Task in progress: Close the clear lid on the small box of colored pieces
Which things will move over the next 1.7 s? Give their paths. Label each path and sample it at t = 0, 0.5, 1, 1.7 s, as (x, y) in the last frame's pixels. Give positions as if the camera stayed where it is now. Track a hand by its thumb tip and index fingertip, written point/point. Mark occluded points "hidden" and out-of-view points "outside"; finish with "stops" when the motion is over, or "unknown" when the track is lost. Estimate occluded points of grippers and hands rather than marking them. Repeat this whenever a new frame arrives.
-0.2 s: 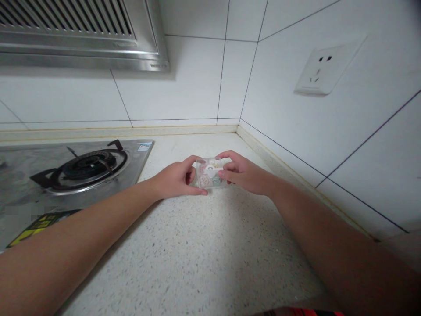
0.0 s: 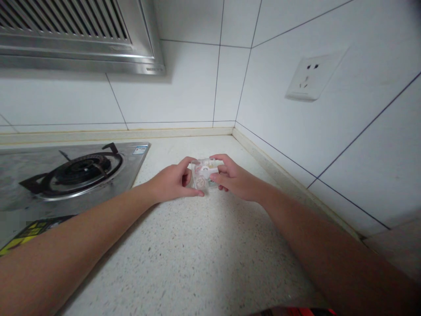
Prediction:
small clear box of colored pieces: (207, 174) (233, 156) (244, 160) (244, 158)
left hand: (203, 195)/(200, 166) (203, 190)/(202, 168) (200, 188)/(204, 176) (200, 188)/(203, 175)
right hand: (211, 176)/(210, 161) (239, 153)/(240, 151) (252, 153)/(253, 154) (225, 177)/(235, 161)

